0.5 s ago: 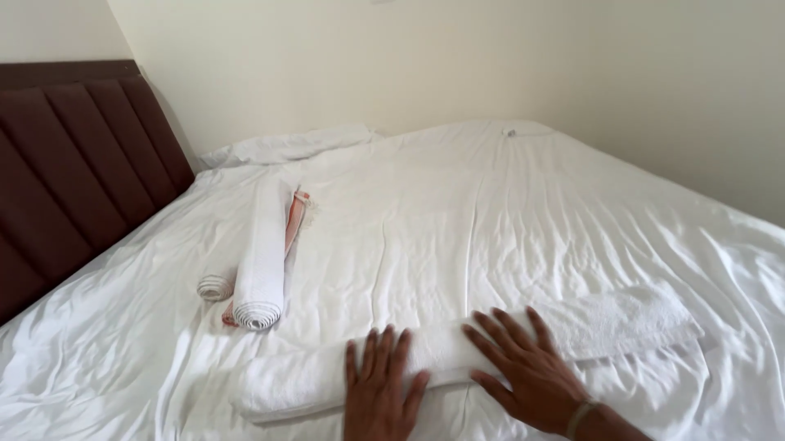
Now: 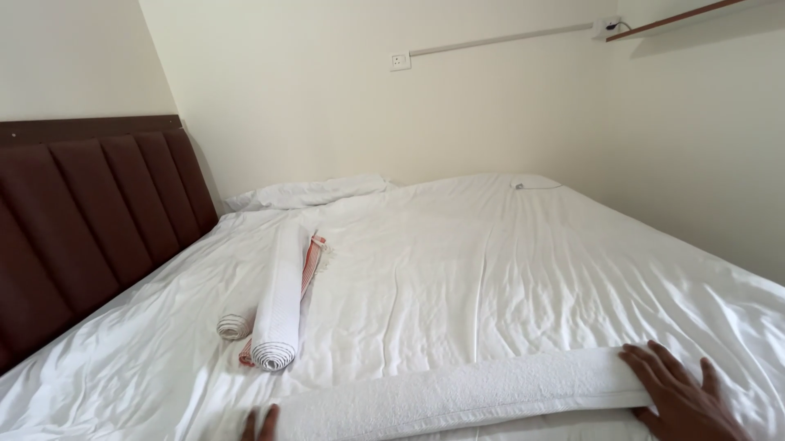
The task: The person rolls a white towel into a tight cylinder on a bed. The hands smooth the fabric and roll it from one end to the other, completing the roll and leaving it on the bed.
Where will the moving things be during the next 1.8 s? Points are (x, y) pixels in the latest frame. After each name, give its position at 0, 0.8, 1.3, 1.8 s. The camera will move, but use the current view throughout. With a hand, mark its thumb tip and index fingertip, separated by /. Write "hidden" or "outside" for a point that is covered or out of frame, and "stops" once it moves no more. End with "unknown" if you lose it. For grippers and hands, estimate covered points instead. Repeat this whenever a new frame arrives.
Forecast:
long white towel roll: (472, 392) (468, 399) (470, 395) (507, 366)
right hand: (625, 411)/(622, 349) (600, 410)/(572, 352) (572, 393)/(535, 351) (590, 354)/(605, 328)

